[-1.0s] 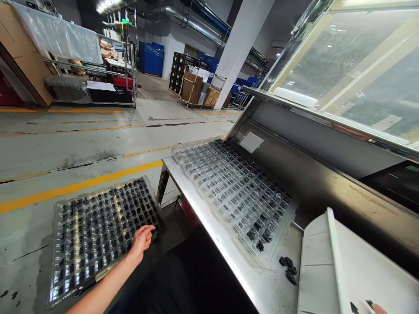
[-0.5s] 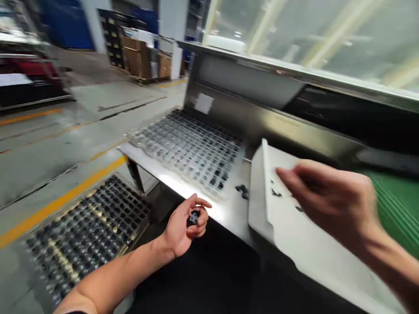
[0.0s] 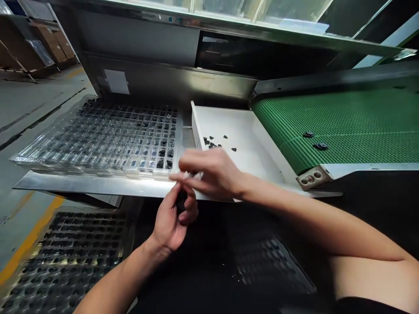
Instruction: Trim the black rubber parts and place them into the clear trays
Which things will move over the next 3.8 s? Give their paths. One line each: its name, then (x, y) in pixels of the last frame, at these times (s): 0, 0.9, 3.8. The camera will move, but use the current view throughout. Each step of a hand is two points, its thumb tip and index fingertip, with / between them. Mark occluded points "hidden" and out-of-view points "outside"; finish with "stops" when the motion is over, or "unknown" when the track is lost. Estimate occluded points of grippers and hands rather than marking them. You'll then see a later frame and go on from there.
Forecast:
handful of black rubber parts: (181, 201) (165, 213) (134, 252)
left hand: (185, 178)/(185, 195) (171, 196)/(168, 210) (129, 237)/(136, 242)
right hand: (171, 175)/(189, 175) (199, 143)/(201, 139) unknown

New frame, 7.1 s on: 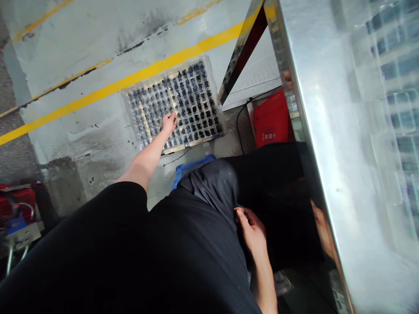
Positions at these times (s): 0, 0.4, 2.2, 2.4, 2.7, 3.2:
left hand: (176, 111)/(176, 117) (178, 105)/(179, 111) (179, 99)/(177, 104) unknown

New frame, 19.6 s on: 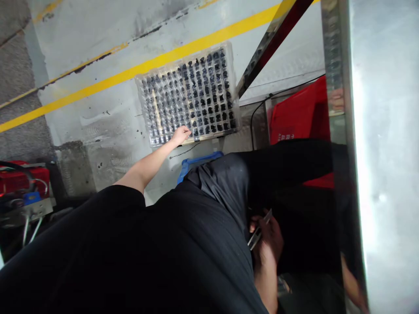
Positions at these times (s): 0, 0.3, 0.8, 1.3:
handful of black rubber parts: (187, 133) (187, 133) (185, 132) (184, 125)
left hand: (193, 128)/(191, 131) (193, 129)/(190, 131) (191, 128)/(189, 131) (189, 117)/(187, 120)

